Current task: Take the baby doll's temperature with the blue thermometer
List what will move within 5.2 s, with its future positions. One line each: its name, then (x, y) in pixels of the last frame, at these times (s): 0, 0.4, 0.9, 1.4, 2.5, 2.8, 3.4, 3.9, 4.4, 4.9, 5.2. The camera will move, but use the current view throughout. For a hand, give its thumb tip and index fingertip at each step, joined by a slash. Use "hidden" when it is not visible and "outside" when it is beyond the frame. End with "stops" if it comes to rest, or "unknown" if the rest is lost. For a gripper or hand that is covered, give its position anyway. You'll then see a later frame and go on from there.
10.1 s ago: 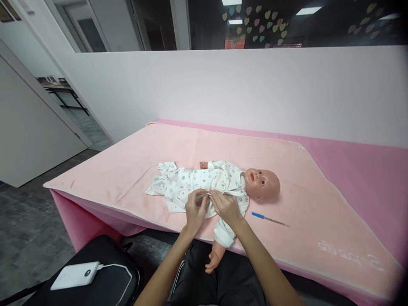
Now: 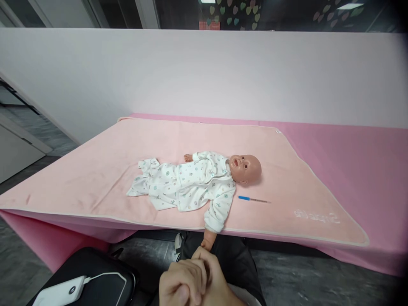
left hand: (173, 278)/(172, 299) (160, 199)/(153, 207) (181, 168)/(184, 175) (222, 183)/(225, 173) (202, 163)/(200, 154) (204, 178)/(203, 171) (206, 153)/(205, 149) (203, 153)/(197, 154) (203, 155)/(198, 162) stops
right hand: (179, 299)/(195, 275) (235, 216)/(237, 207) (264, 201)/(261, 193) (262, 202)/(259, 198) (215, 157)/(212, 156) (218, 161)/(213, 160) (239, 162)/(235, 158) (250, 156)/(247, 154) (254, 158)/(248, 156) (252, 159)/(251, 153) (247, 160)/(248, 153)

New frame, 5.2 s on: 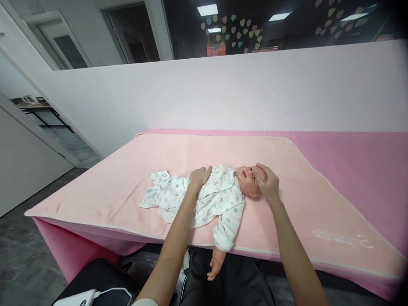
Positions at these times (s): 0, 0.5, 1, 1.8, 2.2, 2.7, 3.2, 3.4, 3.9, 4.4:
blue-tipped thermometer: hidden hidden hidden hidden hidden (255, 192) (269, 211) stops
left hand: (211, 166)/(207, 174) (211, 166)/(207, 173) (215, 167)/(215, 163) (214, 164)/(218, 164) (212, 164)/(218, 163) (228, 177)/(231, 174) (217, 165)/(218, 165) (215, 165)/(217, 164) (228, 180)/(231, 178) (229, 180)/(229, 179)
right hand: (256, 172)/(256, 165) (266, 170)/(258, 166) (266, 168)/(261, 167) (260, 173)/(256, 170) (227, 172)/(222, 173) (279, 193)/(278, 191) (282, 206)/(280, 203) (237, 188)/(233, 184) (233, 184)/(232, 179) (231, 182)/(230, 178)

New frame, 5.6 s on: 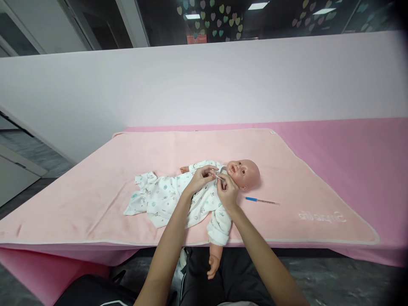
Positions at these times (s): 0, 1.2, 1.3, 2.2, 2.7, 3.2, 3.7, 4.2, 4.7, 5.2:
left hand: (217, 177)/(219, 170) (214, 179)/(220, 174) (214, 180)/(220, 175) (213, 179)/(217, 172) (214, 186)/(216, 174) (208, 193)/(210, 187) (206, 196)/(209, 189) (202, 194)/(208, 189) stops
right hand: (220, 179)/(217, 177) (222, 179)/(220, 177) (222, 179)/(220, 178) (218, 181)/(217, 178) (222, 179)/(222, 176) (215, 188)/(210, 182) (213, 189)/(211, 188) stops

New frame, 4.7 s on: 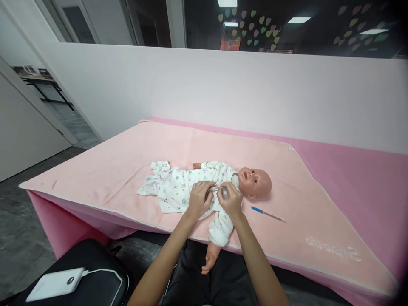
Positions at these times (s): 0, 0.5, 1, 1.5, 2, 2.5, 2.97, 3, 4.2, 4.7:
left hand: (211, 191)/(217, 186) (211, 190)/(215, 187) (211, 190)/(215, 188) (207, 191)/(209, 192) (215, 191)/(217, 188) (200, 195)/(205, 188) (201, 195)/(203, 193) (201, 195)/(202, 193) (206, 196)/(208, 191) (204, 195)/(209, 191)
right hand: (222, 189)/(220, 189) (222, 188)/(220, 189) (222, 188)/(220, 188) (221, 187)/(220, 186) (222, 186)/(219, 186) (228, 185)/(225, 183) (210, 197)/(205, 190) (210, 196)/(205, 190) (212, 192)/(210, 191) (211, 192)/(208, 188)

